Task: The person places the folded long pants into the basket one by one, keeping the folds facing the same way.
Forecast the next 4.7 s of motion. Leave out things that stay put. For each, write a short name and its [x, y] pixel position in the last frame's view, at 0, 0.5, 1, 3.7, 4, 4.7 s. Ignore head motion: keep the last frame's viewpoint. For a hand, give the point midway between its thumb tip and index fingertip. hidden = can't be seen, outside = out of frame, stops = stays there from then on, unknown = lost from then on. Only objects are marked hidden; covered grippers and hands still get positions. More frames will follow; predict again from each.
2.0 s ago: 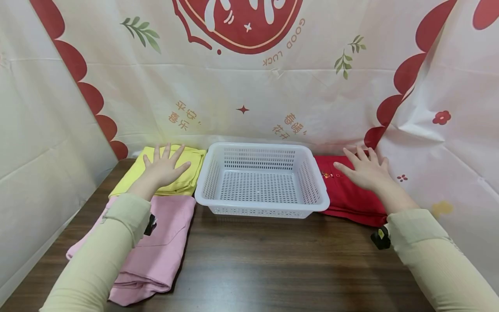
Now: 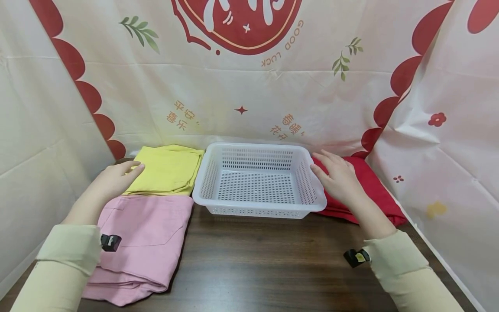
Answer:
left hand: [150, 164] [135, 174] [114, 179] unknown
right hand: [320, 162] [300, 171] [276, 181] [195, 222] [193, 224] [185, 230]

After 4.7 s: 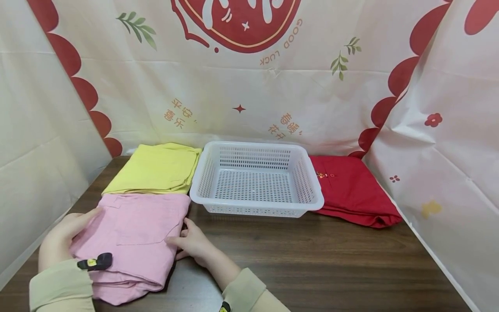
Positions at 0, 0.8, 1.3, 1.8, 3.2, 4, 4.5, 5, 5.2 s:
pink folded pants: [133, 244] [131, 242] [128, 237] [130, 224] [169, 197] [193, 186] [209, 181] [225, 175] [232, 173]
right hand: [182, 229] [180, 230] [179, 225] [183, 213] [225, 179] [249, 170] [264, 164] [277, 157] [282, 154]

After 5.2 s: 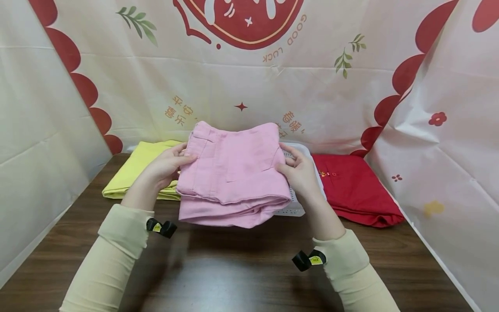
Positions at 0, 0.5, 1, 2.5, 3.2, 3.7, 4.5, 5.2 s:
pink folded pants: [235, 172] [245, 167] [255, 159] [261, 165] [261, 172] [258, 178] stops
left hand: [203, 148] [215, 151] [221, 144] [233, 158] [233, 171] [230, 174] [235, 176] [235, 177]
right hand: [285, 153] [296, 148] [303, 143] [302, 157] [299, 168] [297, 179] [288, 188] [286, 190]

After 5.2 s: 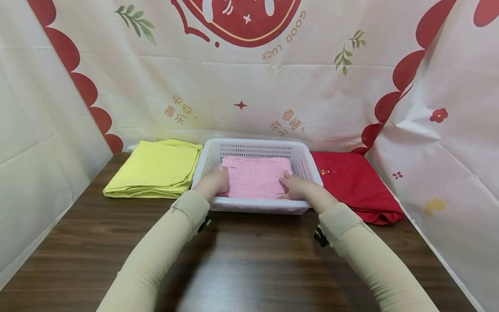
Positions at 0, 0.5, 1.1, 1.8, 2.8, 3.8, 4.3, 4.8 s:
left hand: [234, 176] [245, 184] [245, 186] [245, 187] [244, 182] [206, 160] [173, 160] [153, 162]
right hand: [286, 188] [283, 189] [283, 191] [283, 191] [283, 183] [274, 166] [254, 164] [235, 167]

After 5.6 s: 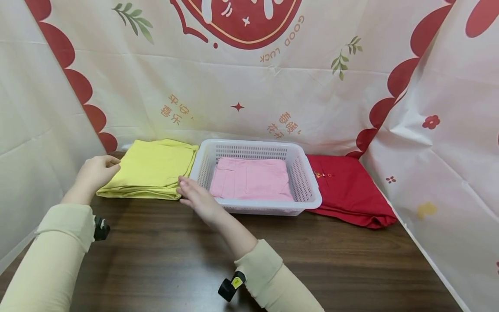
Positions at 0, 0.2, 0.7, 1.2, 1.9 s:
left hand: [127, 163] [123, 166] [117, 169] [114, 177] [115, 180]
right hand: [188, 179] [182, 187] [183, 193] [190, 196] [189, 190]

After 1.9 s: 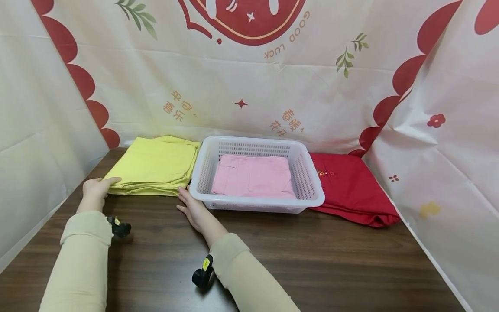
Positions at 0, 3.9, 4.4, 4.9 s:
yellow folded pants: [154, 166] [156, 141] [163, 142] [178, 138]
left hand: [118, 176] [116, 158] unknown
right hand: [192, 187] [206, 157] [215, 153] [232, 150]

